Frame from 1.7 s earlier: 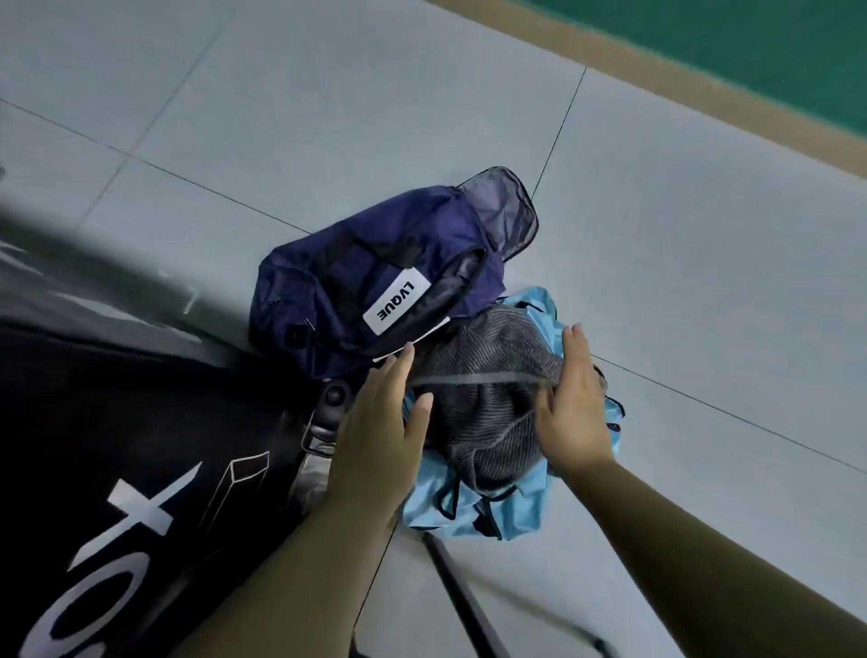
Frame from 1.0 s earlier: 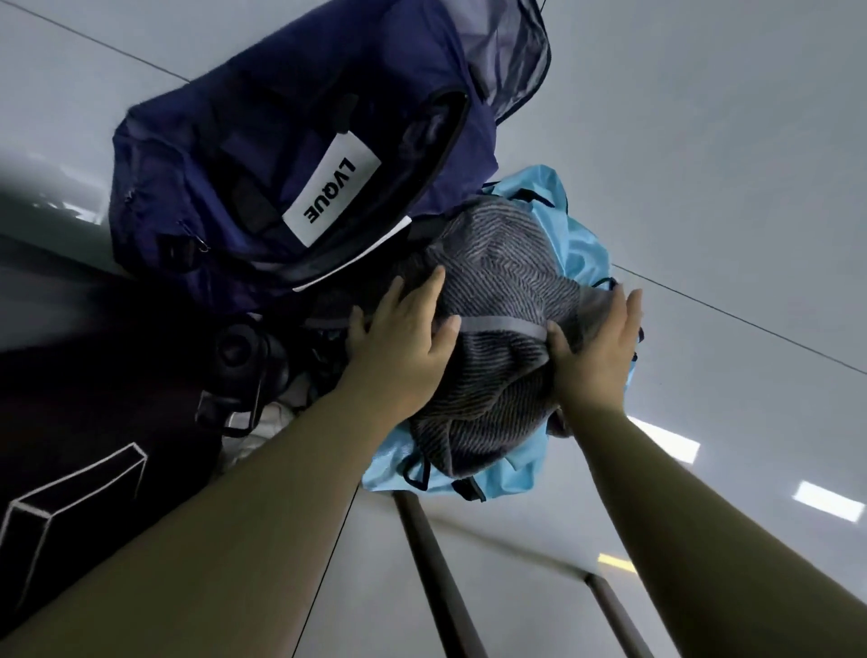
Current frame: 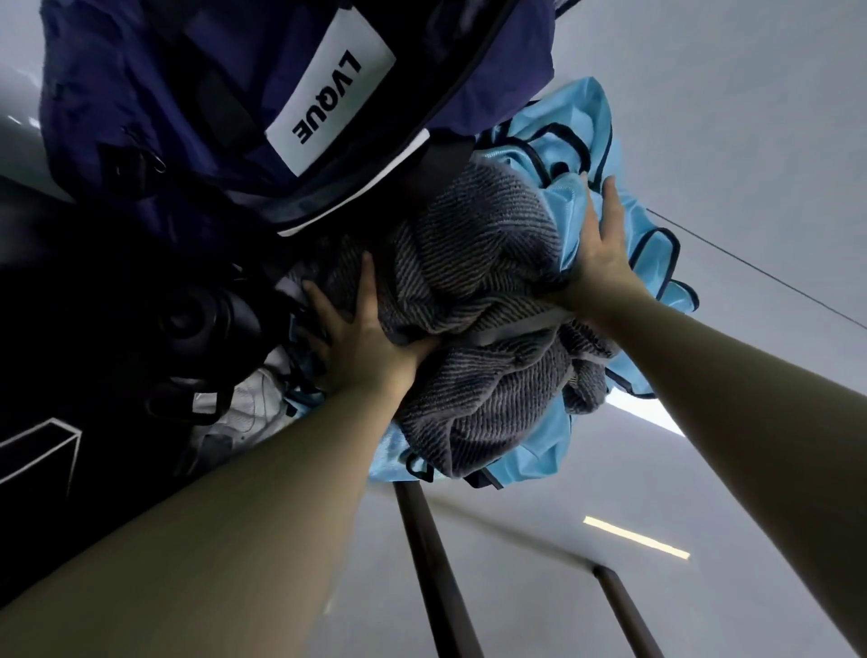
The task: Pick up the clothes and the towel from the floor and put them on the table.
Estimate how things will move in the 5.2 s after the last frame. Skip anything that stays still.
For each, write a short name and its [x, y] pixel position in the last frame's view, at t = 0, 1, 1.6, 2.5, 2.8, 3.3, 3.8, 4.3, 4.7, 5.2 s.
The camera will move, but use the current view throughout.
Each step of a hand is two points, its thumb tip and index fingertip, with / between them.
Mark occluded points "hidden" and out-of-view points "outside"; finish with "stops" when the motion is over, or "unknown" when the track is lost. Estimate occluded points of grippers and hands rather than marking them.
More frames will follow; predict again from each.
gray striped towel: [477, 312] [449, 313] [525, 436] hidden hidden hidden hidden hidden hidden hidden
pile of light blue sports vests: [576, 204] [537, 219] [760, 282] hidden hidden hidden hidden hidden hidden hidden
left hand: [445, 332]/[364, 248] [435, 313]/[366, 235] [496, 395]/[426, 258] unknown
right hand: [522, 301]/[578, 181] [511, 263]/[546, 214] [588, 334]/[621, 270] unknown

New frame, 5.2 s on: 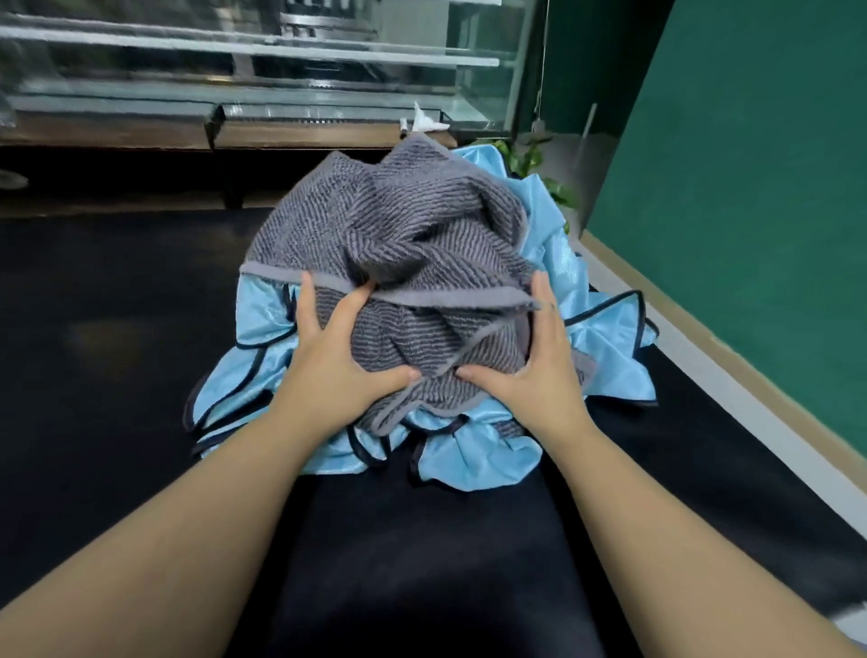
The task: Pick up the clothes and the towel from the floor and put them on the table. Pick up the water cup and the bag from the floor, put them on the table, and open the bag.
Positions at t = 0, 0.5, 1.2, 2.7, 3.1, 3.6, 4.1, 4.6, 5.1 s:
gray striped towel: [413, 278] [440, 225] [445, 211] stops
pile of light blue sports vests: [549, 265] [480, 346] [381, 360] stops
left hand: [419, 372]/[377, 276] [455, 294]/[407, 234] [615, 463]/[569, 370] outside outside outside outside outside outside
right hand: [454, 368]/[535, 265] [486, 296]/[575, 241] [624, 408]/[704, 364] outside outside outside outside outside outside

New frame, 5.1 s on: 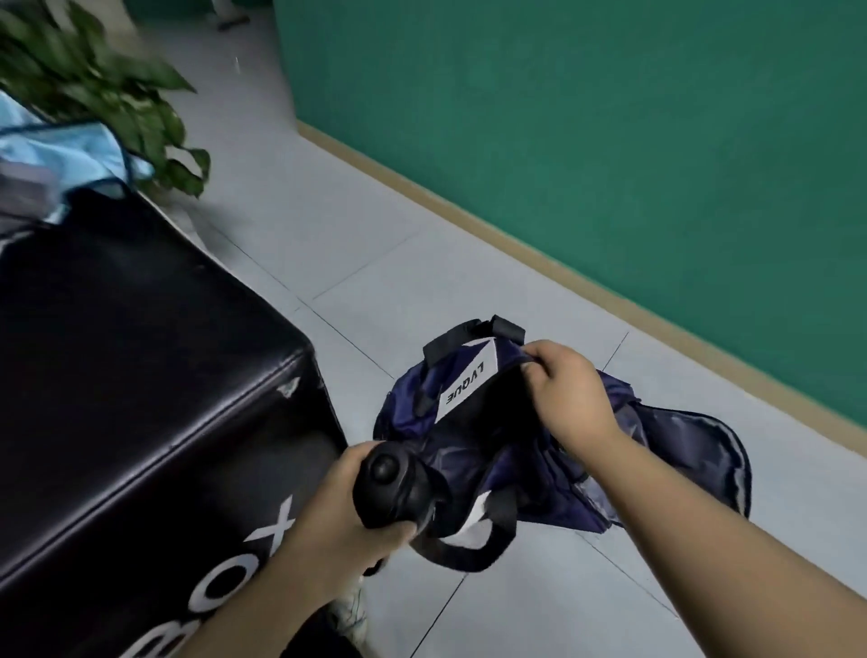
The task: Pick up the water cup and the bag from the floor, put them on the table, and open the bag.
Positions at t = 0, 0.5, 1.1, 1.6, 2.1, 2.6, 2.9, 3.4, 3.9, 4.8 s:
purple duffel bag: [501, 434] [684, 548] hidden hidden hidden hidden hidden hidden hidden hidden
right hand: [529, 361]/[511, 358] outside unknown

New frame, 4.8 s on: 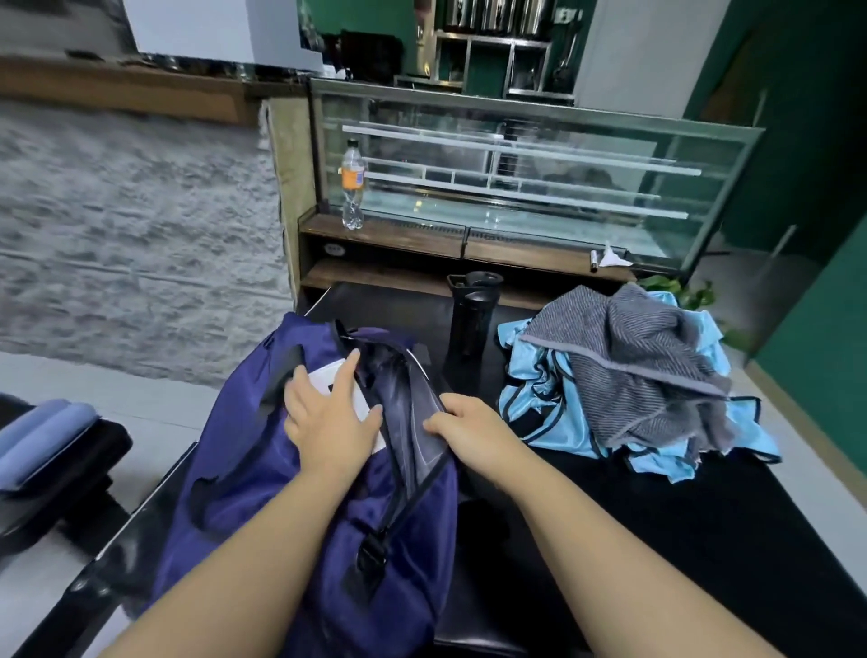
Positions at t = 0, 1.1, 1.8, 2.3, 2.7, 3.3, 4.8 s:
purple duffel bag: [325, 482] [337, 458] [335, 482] [316, 492] [324, 487] [336, 448] [356, 426]
left hand: [377, 401]/[348, 351] [246, 323]/[260, 303] [379, 477]/[339, 490] [285, 477]/[230, 496] [342, 490]/[346, 466] [375, 400]/[385, 388] [382, 388]/[389, 372]
right hand: [426, 424]/[435, 435] [450, 344]/[462, 374] [408, 428]/[377, 364] [394, 470]/[430, 468] [399, 430]/[399, 401] [424, 395]/[409, 365] [447, 374]/[441, 332]

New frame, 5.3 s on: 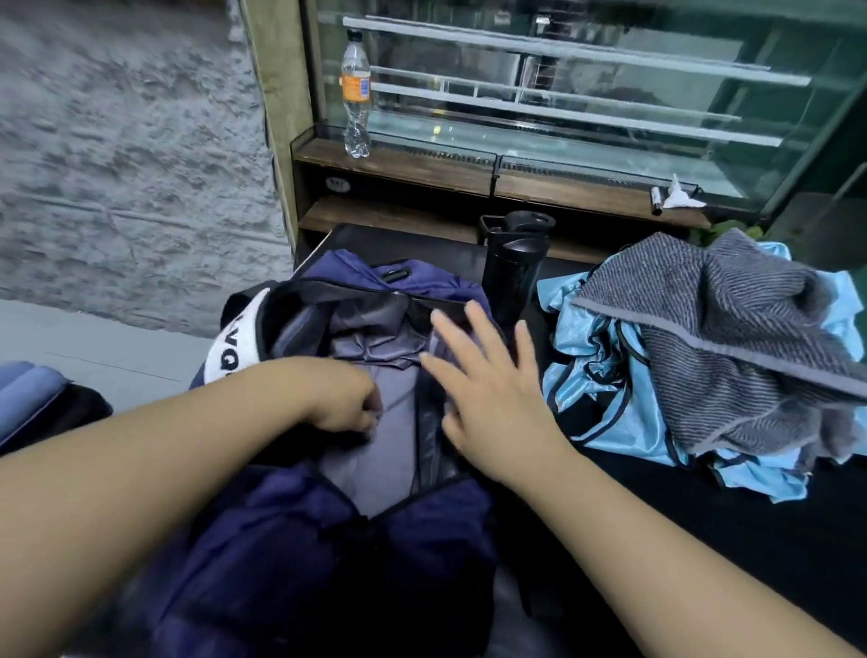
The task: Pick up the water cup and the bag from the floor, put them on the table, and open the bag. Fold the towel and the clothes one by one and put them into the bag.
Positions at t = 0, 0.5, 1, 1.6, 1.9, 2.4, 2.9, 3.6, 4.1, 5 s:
gray striped towel: [732, 339] [732, 339] [732, 339] [732, 339] [732, 339] [732, 339] [732, 339] [748, 331] [702, 356] [563, 312]
purple duffel bag: [345, 448] [356, 468] [346, 476] [330, 437] stops
left hand: [375, 426]/[371, 416] [280, 443]/[252, 412] [382, 466]/[356, 468] outside/[433, 539] outside/[415, 566] [454, 630]/[470, 524] [480, 535]/[510, 488] [523, 494]/[521, 442] stops
right hand: [454, 421]/[431, 365] [433, 451]/[483, 437] [441, 509]/[483, 498] [580, 581]/[565, 506] [687, 578]/[695, 520] [713, 577]/[730, 525] [728, 400]/[817, 342] [724, 297]/[706, 276] [743, 337]/[794, 287] [582, 279]/[584, 261]

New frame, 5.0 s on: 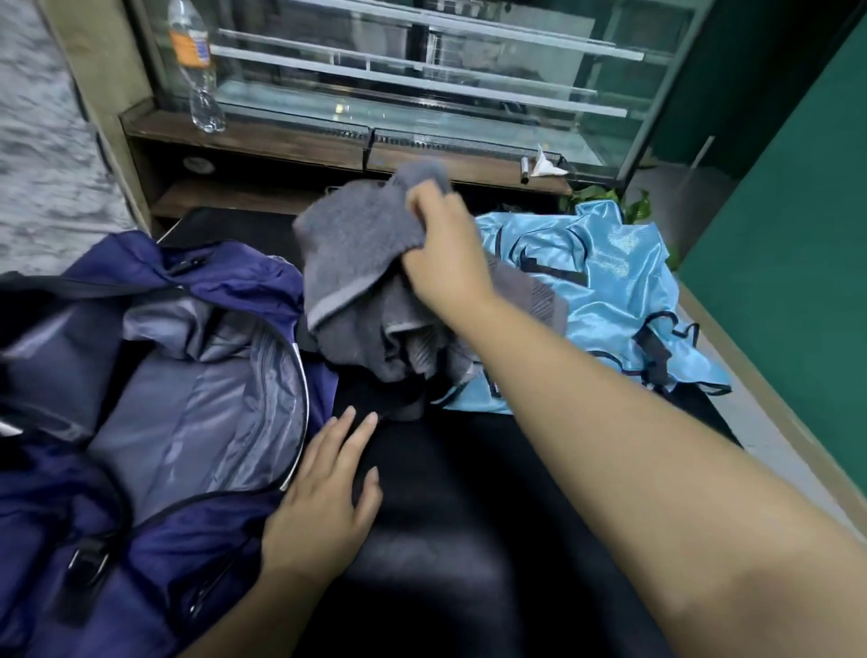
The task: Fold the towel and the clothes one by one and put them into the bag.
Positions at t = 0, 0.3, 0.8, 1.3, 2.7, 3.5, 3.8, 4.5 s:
gray striped towel: [386, 278] [386, 337] [341, 243] [380, 306] stops
pile of light blue sports vests: [603, 305] [603, 305] [603, 305] [603, 305] [551, 327] [580, 384] [626, 310] hidden
light blue vest with black trim: [610, 305] [610, 305] [610, 305] [610, 305] [563, 336] [598, 417] [661, 441] hidden
left hand: [373, 476]/[371, 416] [374, 477]/[372, 418] [376, 477]/[372, 417] [375, 478]/[373, 421] [559, 268]/[536, 238] [564, 341]/[547, 305] [600, 382]/[558, 360] [764, 488]/[755, 363]
right hand: [410, 243]/[406, 224] [390, 332]/[393, 332] [391, 227]/[385, 214] [437, 235]/[447, 231] [557, 251]/[565, 243] [585, 320]/[594, 304] [603, 364]/[601, 322] [864, 326]/[829, 269]

